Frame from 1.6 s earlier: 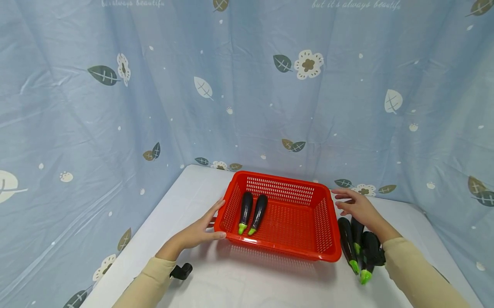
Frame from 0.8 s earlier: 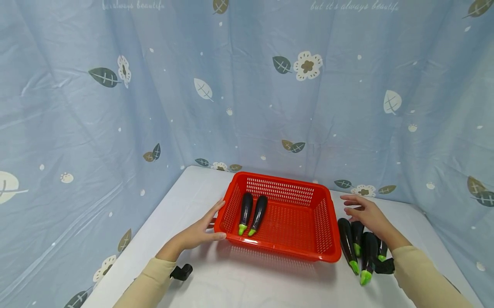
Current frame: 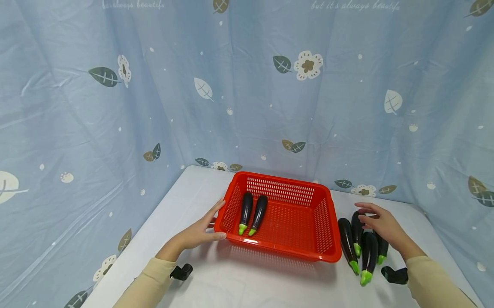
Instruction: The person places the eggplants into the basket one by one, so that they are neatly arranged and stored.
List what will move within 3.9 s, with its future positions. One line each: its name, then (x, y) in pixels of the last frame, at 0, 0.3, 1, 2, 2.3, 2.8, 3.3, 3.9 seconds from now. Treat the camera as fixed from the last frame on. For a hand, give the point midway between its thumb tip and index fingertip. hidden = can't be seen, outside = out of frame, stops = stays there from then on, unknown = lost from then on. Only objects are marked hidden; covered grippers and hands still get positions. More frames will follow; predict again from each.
right hand: (357, 212) (364, 214) (375, 217) (382, 223) (381, 224) (380, 226) (382, 227) (385, 229)

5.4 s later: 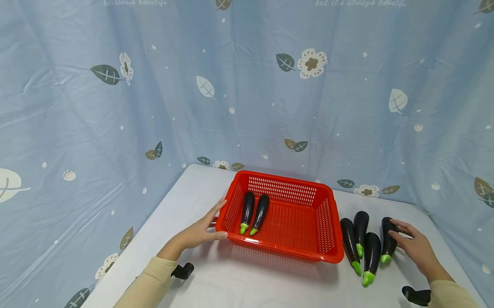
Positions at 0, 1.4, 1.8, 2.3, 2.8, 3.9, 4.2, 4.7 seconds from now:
dark purple eggplant with green stem: (389, 239) (385, 231) (382, 231) (378, 230) (375, 229) (365, 226) (363, 225) (356, 222)
right hand: (394, 226) (390, 220) (388, 220) (383, 219) (379, 218) (368, 214) (366, 212) (359, 209)

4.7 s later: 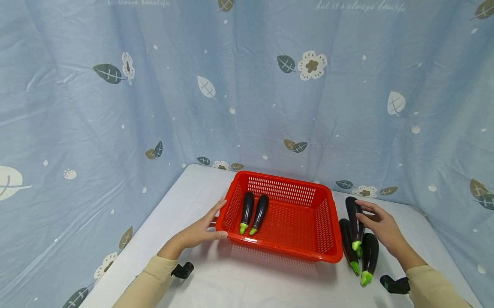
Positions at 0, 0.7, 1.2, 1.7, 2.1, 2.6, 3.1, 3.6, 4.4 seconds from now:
dark purple eggplant with green stem: (355, 222) (349, 219) (343, 215) (336, 210) (330, 208) (323, 204) (316, 201) (312, 199) (304, 198)
right hand: (357, 209) (352, 205) (346, 201) (339, 197) (333, 194) (325, 191) (318, 189) (313, 186) (303, 185)

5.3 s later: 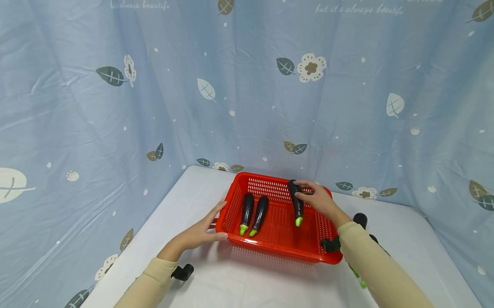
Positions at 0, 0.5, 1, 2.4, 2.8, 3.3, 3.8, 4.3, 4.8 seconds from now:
dark purple eggplant with green stem: (296, 201) (290, 204) (285, 209) (270, 217) stops
right hand: (294, 190) (286, 194) (281, 198) (268, 207) (270, 208) (274, 206) (276, 204) (280, 202) (285, 201)

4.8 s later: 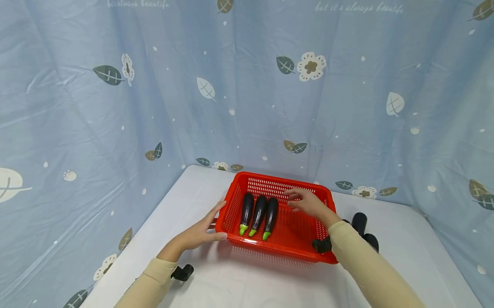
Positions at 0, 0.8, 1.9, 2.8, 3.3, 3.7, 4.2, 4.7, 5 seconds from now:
right hand: (285, 201) (293, 199) (304, 196) (314, 195) (319, 195) (325, 195) (333, 197) (340, 201) (343, 204)

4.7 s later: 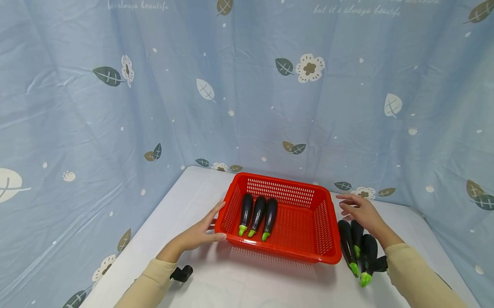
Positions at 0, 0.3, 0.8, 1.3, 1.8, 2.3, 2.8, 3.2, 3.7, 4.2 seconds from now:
right hand: (339, 201) (342, 204) (349, 210) (358, 216) (363, 221) (370, 225) (372, 234) (368, 239) stops

